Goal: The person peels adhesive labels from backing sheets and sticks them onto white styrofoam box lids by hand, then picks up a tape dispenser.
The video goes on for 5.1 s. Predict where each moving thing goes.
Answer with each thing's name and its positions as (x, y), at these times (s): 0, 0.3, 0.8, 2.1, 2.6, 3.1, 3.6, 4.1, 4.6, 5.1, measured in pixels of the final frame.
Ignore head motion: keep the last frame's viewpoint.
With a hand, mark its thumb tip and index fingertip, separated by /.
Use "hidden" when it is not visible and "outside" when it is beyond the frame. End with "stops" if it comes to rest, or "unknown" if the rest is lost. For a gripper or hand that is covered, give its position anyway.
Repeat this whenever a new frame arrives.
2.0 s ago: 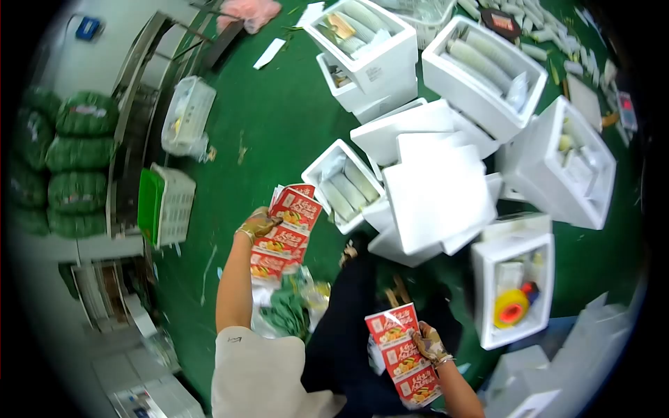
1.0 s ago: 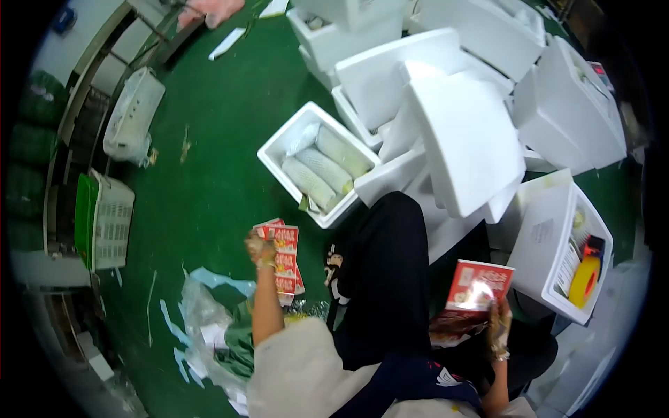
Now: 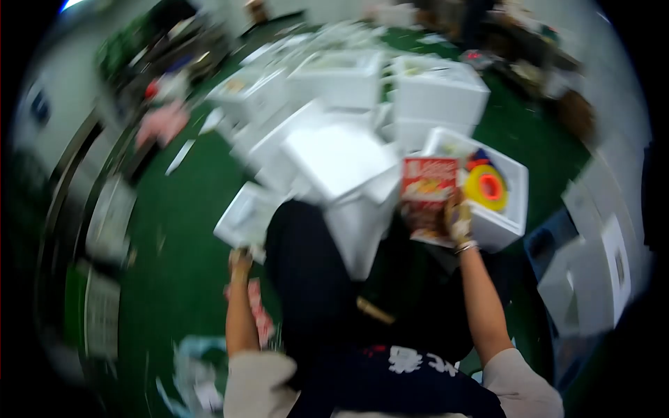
red label backing sheet: (430, 199) (434, 196) (439, 185) (350, 205) (369, 235) (371, 241) (367, 251) (361, 242) (321, 244) (315, 229)
open styrofoam box of wrapped vegetables: (249, 217) (250, 242) (253, 227) (257, 219) stops
white styrofoam lid: (337, 159) (337, 159) (337, 159) (337, 159) (337, 159) (337, 159) (337, 159) (337, 159) (352, 179) (354, 177)
red adhesive label: hidden hidden hidden (354, 190) (373, 209) (387, 211) (375, 221) (365, 230) (380, 206) (354, 176)
left hand: (254, 248)/(250, 248) (256, 264)/(253, 261) (270, 259)/(269, 255) (277, 160)/(270, 156) (341, 204)/(346, 205) (365, 231)/(366, 227) (363, 242)/(365, 238) (341, 214)/(347, 218) (310, 210)/(302, 213) (314, 198)/(306, 202)
right hand: (453, 196)/(454, 194) (452, 183)/(451, 180) (471, 179)/(467, 176) (369, 214)/(368, 222) (409, 218)/(425, 207) (381, 232)/(375, 211) (378, 243)/(379, 239) (383, 230)/(373, 213) (394, 196)/(393, 188) (351, 172)/(356, 154)

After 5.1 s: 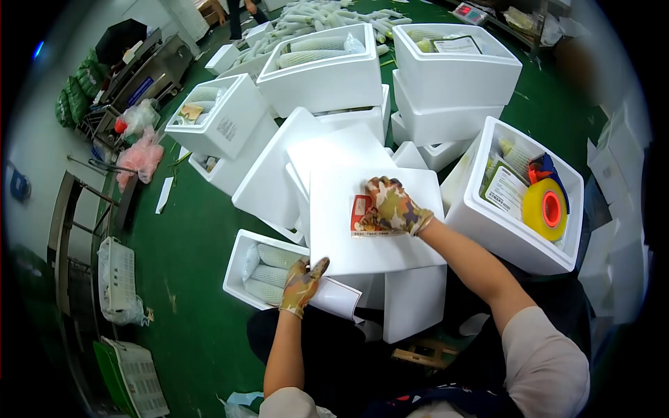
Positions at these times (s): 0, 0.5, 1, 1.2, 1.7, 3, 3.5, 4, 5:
red label backing sheet: (337, 298) (340, 302) (239, 343) (246, 348) (411, 340) (357, 341) (361, 304) (351, 300) (376, 261)
white styrofoam lid: (374, 219) (370, 225) (250, 261) (269, 268) (241, 301) stops
white styrofoam lid: (334, 152) (334, 152) (334, 152) (334, 152) (334, 152) (334, 152) (334, 152) (334, 152) (357, 191)
red adhesive label: (372, 215) (370, 223) (237, 263) (259, 266) stops
red adhesive label: hidden hidden hidden hidden hidden hidden (360, 295) (385, 349) (357, 188)
left hand: (326, 261)/(316, 260) (314, 263)/(313, 263) (193, 348)/(189, 344) (195, 349)/(200, 342) (349, 303)/(355, 294) (314, 317)/(313, 313) (321, 283)/(328, 277) (327, 282)/(328, 281) (356, 250)/(358, 241)
right hand: (368, 213)/(369, 185) (409, 217)/(428, 197) (297, 271)/(314, 256) (299, 300)/(317, 282) (424, 354)/(423, 336) (405, 383)/(396, 356) (402, 341)/(394, 334) (414, 374)/(412, 377) (349, 198)/(352, 174)

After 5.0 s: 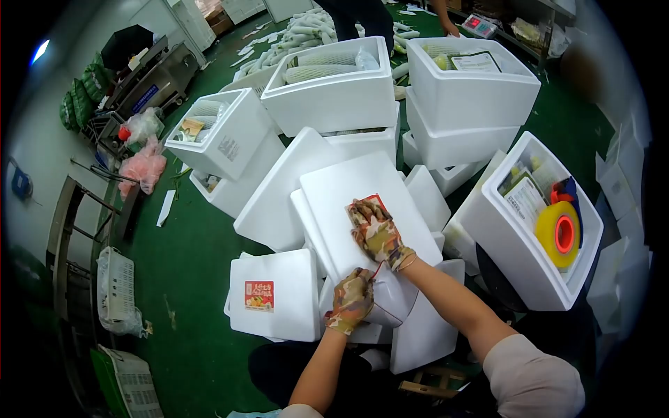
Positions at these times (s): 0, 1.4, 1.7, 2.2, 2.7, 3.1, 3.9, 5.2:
red label backing sheet: (389, 296) (300, 312) (355, 328) (349, 315) (336, 321) (387, 330) (405, 345) (333, 330)
white styrofoam lid: (368, 217) (262, 284) (260, 295) stops
white styrofoam lid: hidden outside outside outside outside outside (409, 244) (245, 306)
red adhesive label: (367, 212) (257, 289) (253, 291) (253, 291) (253, 291) (253, 291) (253, 291) hidden
red adhesive label: hidden hidden (383, 321) (392, 284) (398, 303) (390, 348) (405, 246) (243, 302)
left hand: (368, 284)/(370, 274) (274, 339)/(269, 336) (314, 345)/(317, 332) (365, 350)/(366, 347) (378, 374)/(375, 365) (369, 349)/(369, 334) (401, 318)/(386, 317) (286, 334)/(299, 335)
right hand: (360, 226)/(364, 200) (299, 305)/(309, 275) (373, 353)/(368, 327) (409, 365)/(425, 346) (421, 387)/(424, 379) (414, 385)/(399, 380) (413, 242)/(419, 227) (368, 354)/(362, 335)

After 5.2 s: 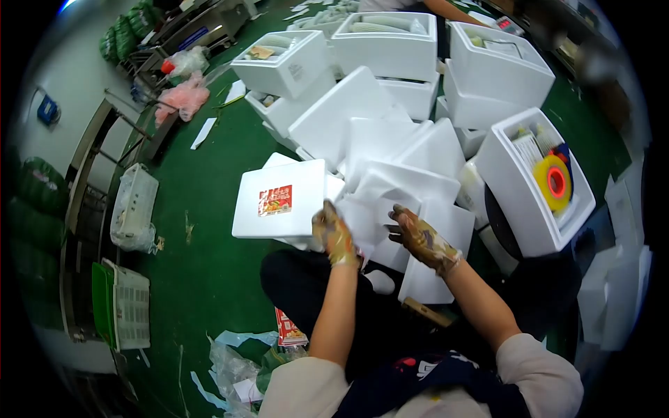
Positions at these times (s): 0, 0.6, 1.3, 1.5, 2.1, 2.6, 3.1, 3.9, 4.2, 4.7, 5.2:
red label backing sheet: (358, 225) (204, 227) (215, 316) stops
red label backing sheet: hidden hidden (291, 306) (285, 304) (267, 298) (433, 226) (462, 241) (460, 222) (461, 234) (469, 278) (461, 263)
red adhesive label: hidden hidden (286, 284) (280, 284) (242, 291) (435, 191) (470, 218) (472, 214) (473, 226) (490, 249) (476, 252)
left hand: (325, 203)/(332, 213) (209, 252)/(207, 246) (288, 300)/(274, 305) (291, 290)/(276, 291) (230, 272)/(224, 274) (400, 236)/(399, 222) (419, 204)/(421, 209) (449, 251)/(455, 247) (450, 252)/(455, 249) (455, 240)/(456, 241) (454, 231)/(454, 238)
right hand: (395, 216)/(388, 212) (418, 211)/(416, 212) (446, 241)/(449, 243) (448, 251)/(450, 250) (448, 267)/(451, 263) (453, 218)/(461, 189) (478, 226)/(483, 208) (462, 263)/(463, 251) (462, 265)/(464, 257) (483, 257)/(481, 258) (483, 267)/(483, 246)

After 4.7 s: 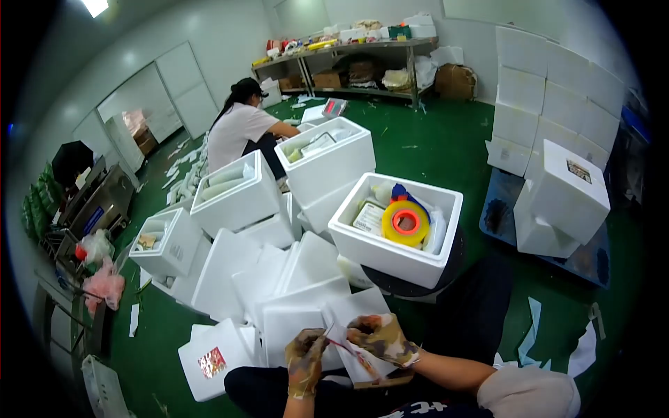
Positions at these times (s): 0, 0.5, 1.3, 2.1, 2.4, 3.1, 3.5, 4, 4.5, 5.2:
red label backing sheet: (353, 353) (345, 345) (374, 378) (317, 413) outside (254, 361) (295, 344) (274, 335) (311, 361) (323, 375)
white styrofoam lid: (339, 318) (339, 318) (362, 330) (305, 327) (262, 336) (212, 357) stops
red adhesive label: (345, 329) (347, 334) (383, 333) (319, 320) (270, 326) (203, 355) stops
red adhesive label: hidden hidden hidden hidden hidden hidden (297, 339) (302, 346) (307, 353) (354, 369)
red adhesive label: hidden hidden hidden hidden hidden hidden (335, 358) (336, 368) (338, 379) (345, 390)
left hand: (322, 336)/(325, 335) (326, 327)/(332, 330) (356, 349)/(338, 355) (292, 360)/(290, 358) (246, 375)/(247, 370) (219, 355)/(231, 351) (275, 351)/(276, 347) (294, 352)/(293, 348) (281, 349)/(284, 346) (302, 368)/(296, 364)
right hand: (349, 335)/(354, 334) (365, 338)/(352, 325) (384, 314)/(386, 315) (310, 326)/(316, 294) (238, 361)/(222, 343) (273, 374)/(260, 352) (316, 328)/(317, 313) (307, 358)/(313, 354) (342, 359)/(340, 358) (370, 350)/(365, 347)

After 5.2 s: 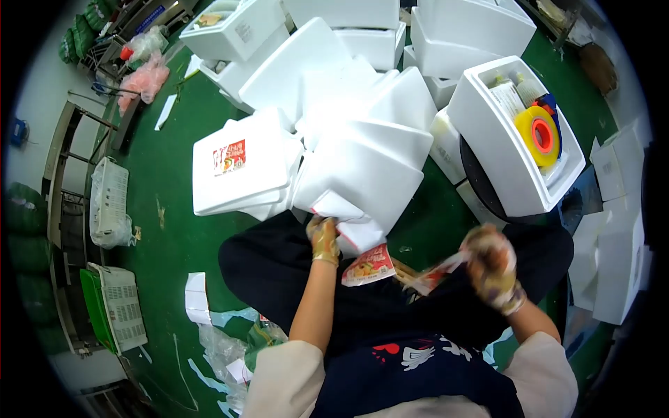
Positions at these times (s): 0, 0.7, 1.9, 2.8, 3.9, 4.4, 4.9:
red label backing sheet: (355, 236) (390, 250) (240, 236) (341, 121) (359, 195) (419, 240) (389, 222)
white styrofoam lid: (361, 183) (361, 183) (249, 162) (244, 153) stops
white styrofoam lid: (392, 139) (392, 139) (392, 139) (392, 139) (392, 139) (392, 139) (379, 153)
red adhesive label: (437, 274) (358, 180) (235, 151) stops
red adhesive label: (368, 266) hidden (247, 251) (392, 196) (385, 238) (385, 176) (380, 156)
left hand: (338, 217)/(334, 208) (357, 211)/(345, 225) (209, 190)/(218, 185) (361, 180)/(366, 181) (350, 199)/(350, 195) (402, 223)/(393, 225) (374, 194)/(370, 197)
right hand: (459, 256)/(459, 249) (358, 181)/(360, 161) (307, 189)/(306, 187) (409, 139)/(423, 111) (417, 252)/(411, 242) (382, 170)/(386, 160) (384, 164)/(388, 143)

